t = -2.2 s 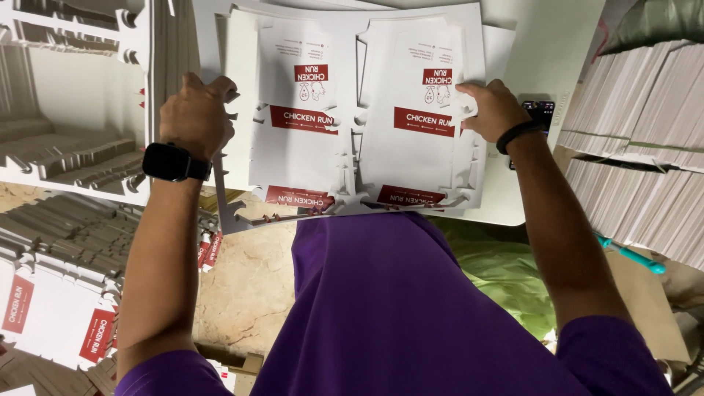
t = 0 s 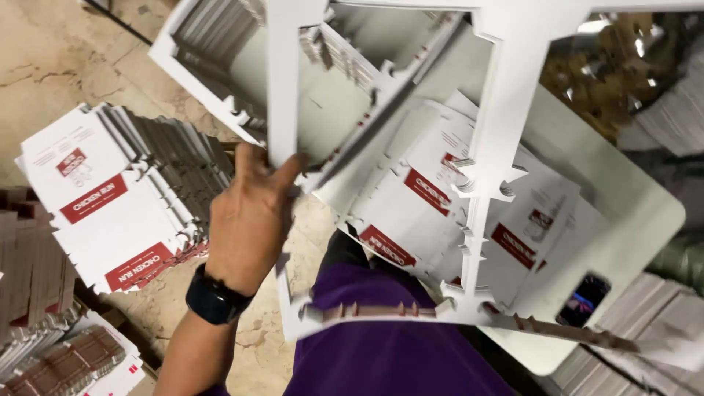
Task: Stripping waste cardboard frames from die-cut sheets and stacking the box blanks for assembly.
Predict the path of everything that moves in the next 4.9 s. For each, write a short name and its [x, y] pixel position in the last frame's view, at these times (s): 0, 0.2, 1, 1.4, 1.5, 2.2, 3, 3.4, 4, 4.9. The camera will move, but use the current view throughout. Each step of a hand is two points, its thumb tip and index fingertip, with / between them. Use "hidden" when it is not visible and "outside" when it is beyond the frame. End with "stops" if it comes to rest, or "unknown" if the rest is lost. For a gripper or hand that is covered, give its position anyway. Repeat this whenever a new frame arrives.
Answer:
white cardboard waste frame: [484, 165] [342, 79] outside outside outside outside outside [335, 42] [320, 44] [320, 44]
left hand: [292, 199]/[311, 165] [182, 174]/[201, 142] [166, 121]/[147, 87] [182, 118]/[168, 83] [187, 114]/[175, 84] [263, 127]/[233, 101] [254, 134]/[233, 103] [254, 139]/[230, 107] [269, 118]/[178, 56] [439, 277]/[461, 244]

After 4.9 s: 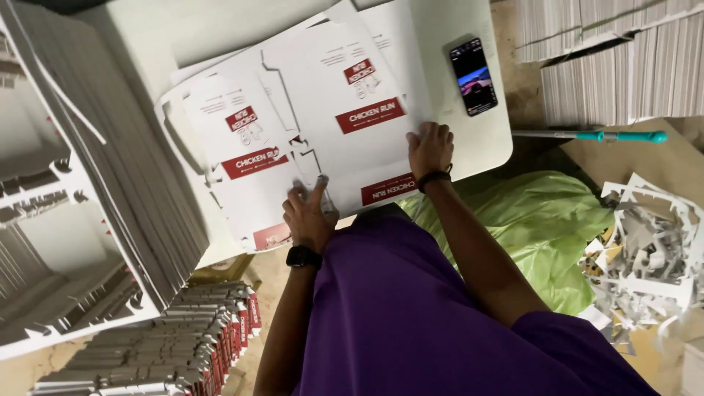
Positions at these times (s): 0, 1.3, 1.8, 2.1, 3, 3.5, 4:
thin white cardboard scrap strip: [299, 148] [262, 207] [358, 265] [403, 266] [390, 258] [395, 247] [309, 251]
right hand: [413, 137]/[426, 129] [381, 189]/[371, 152] [390, 304]/[368, 294] [443, 276]/[377, 278] [465, 254]/[368, 224] [402, 238]/[375, 234] [399, 252]/[375, 188]

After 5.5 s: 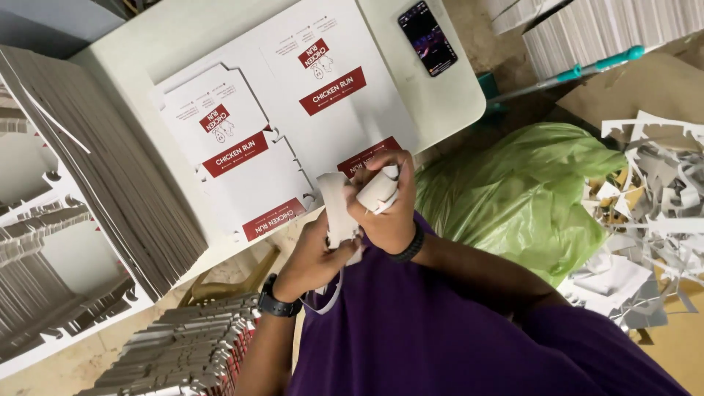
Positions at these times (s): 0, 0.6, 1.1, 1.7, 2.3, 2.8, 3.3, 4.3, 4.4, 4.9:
bunch of Chicken Run box blanks: [235, 155] [235, 155] [235, 155] [235, 155] [233, 165] [204, 184] outside outside outside outside
thin white cardboard scrap strip: [354, 204] [366, 302] [630, 202] hidden hidden hidden hidden hidden hidden hidden
left hand: [356, 254]/[357, 208] [361, 300]/[369, 291] [264, 211]/[256, 184] [252, 229]/[237, 232] [261, 227]/[269, 225] [207, 219]/[216, 229] outside outside outside [252, 378]/[257, 370]
right hand: [351, 188]/[373, 175] [359, 358]/[365, 297] [618, 222]/[677, 222] [622, 218]/[655, 217] [532, 160]/[544, 145] [484, 133]/[487, 116] [446, 115]/[439, 100] [315, 234]/[312, 218] [328, 230]/[326, 217] [398, 178]/[401, 160]

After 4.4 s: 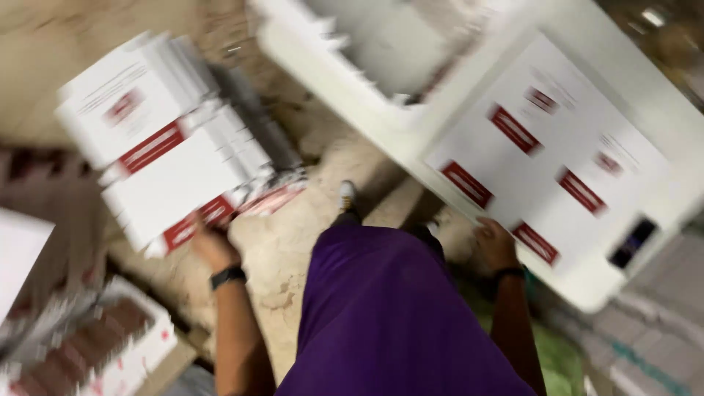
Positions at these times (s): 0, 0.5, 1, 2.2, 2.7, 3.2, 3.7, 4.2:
bunch of Chicken Run box blanks: [151, 147] [202, 131] stops
left hand: [202, 208]/[216, 215] [290, 214]/[292, 213] [433, 161]/[416, 139] [451, 154]/[427, 141] [435, 153]/[422, 137] [431, 147]/[415, 138] [448, 149]/[430, 137] [440, 146]/[430, 135]
right hand: [476, 228]/[479, 219] [544, 268]/[558, 263] [555, 270]/[575, 267] [542, 260]/[571, 269] [546, 259]/[576, 269] stops

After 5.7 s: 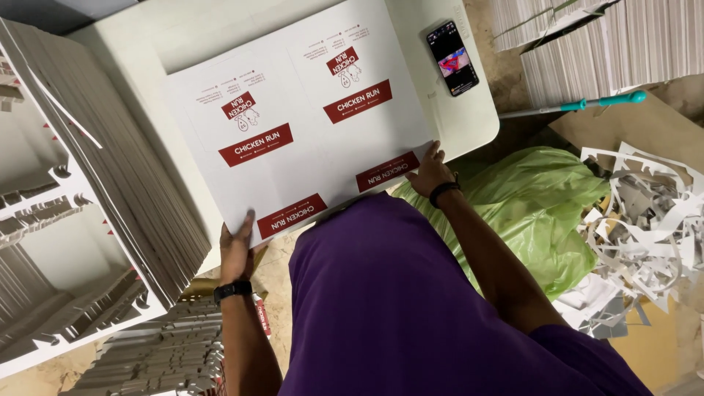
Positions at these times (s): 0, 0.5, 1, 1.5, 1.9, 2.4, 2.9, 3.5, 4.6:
batch of printed die-cut sheets: [309, 122] [311, 115] [306, 142] [306, 141] [305, 140] [308, 154] [310, 151] [303, 141] [313, 139]
left hand: [252, 217]/[244, 212] [241, 231]/[238, 230] [244, 232]/[240, 241] [368, 198]/[366, 201] [367, 194]/[361, 201] [368, 198]/[370, 204] [377, 202]/[374, 203] [390, 185]/[381, 183] [388, 186]/[398, 127]
right hand: [410, 174]/[439, 144] [439, 137]/[446, 140] [407, 167]/[425, 165] [422, 179]/[444, 186] [381, 193]/[349, 156] [381, 188]/[340, 151] [391, 179]/[346, 151] [423, 174]/[421, 187] [430, 183]/[425, 200]

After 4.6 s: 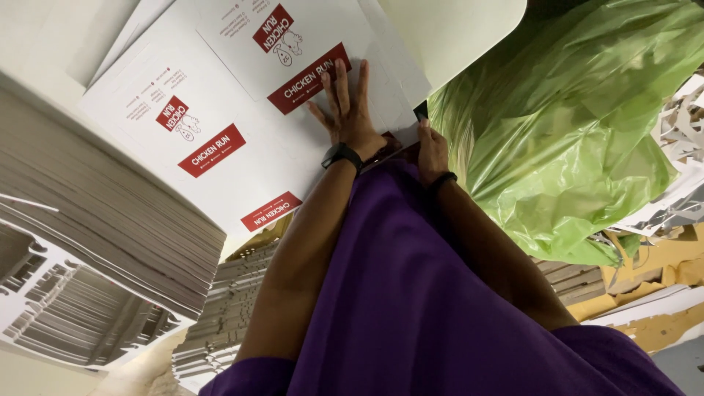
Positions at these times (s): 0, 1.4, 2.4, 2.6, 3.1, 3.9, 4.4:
left hand: [369, 144]/[360, 63] [386, 142]/[357, 65] [371, 130]/[363, 70] [364, 123]/[361, 68] [367, 114]/[371, 66] [390, 132]/[360, 60] [329, 94]/[294, 62]
right hand: [425, 119]/[422, 144] [409, 120]/[410, 150] [400, 131]/[406, 157] [393, 134]/[417, 150] [381, 144]/[409, 166] [383, 91]/[412, 65] [342, 30]/outside

